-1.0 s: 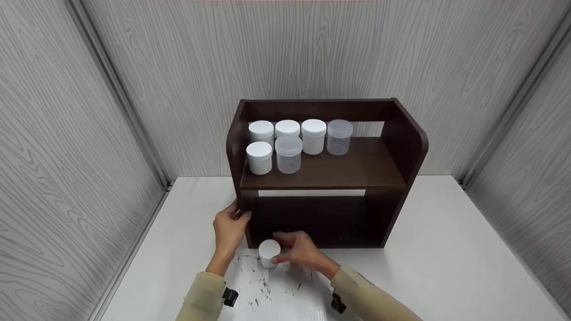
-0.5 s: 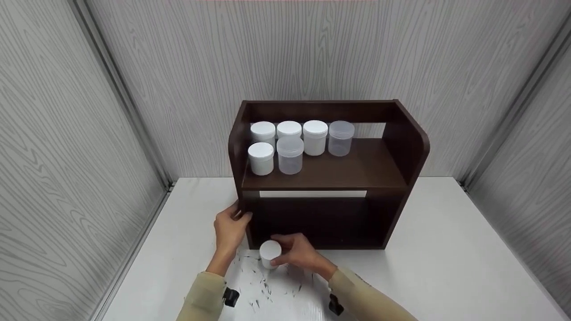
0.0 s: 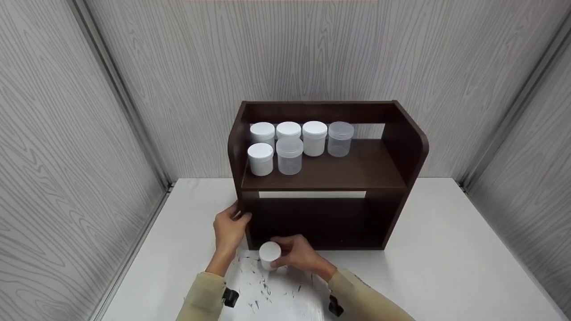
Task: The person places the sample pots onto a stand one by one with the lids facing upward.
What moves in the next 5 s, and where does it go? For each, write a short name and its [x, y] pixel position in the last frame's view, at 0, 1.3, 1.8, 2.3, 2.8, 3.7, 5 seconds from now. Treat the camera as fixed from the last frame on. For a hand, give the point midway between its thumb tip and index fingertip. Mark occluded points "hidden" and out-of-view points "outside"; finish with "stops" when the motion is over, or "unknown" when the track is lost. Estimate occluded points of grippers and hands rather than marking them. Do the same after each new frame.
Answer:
white lidded sample pot: [270, 256] [278, 262] [292, 265] [307, 259] [319, 251] [329, 219] [321, 164]
right hand: [267, 247] [275, 252] [289, 254] [304, 250] [316, 241] [327, 209] [318, 153]

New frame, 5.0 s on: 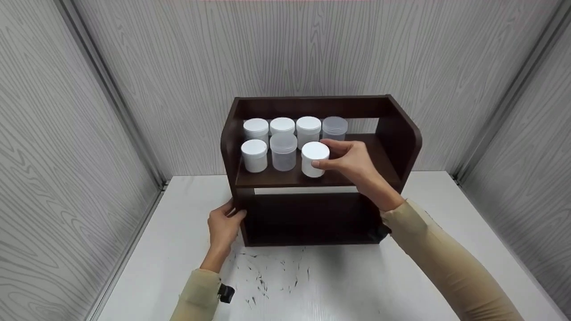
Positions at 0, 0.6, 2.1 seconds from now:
right hand: [312, 149] [306, 146] [329, 150]

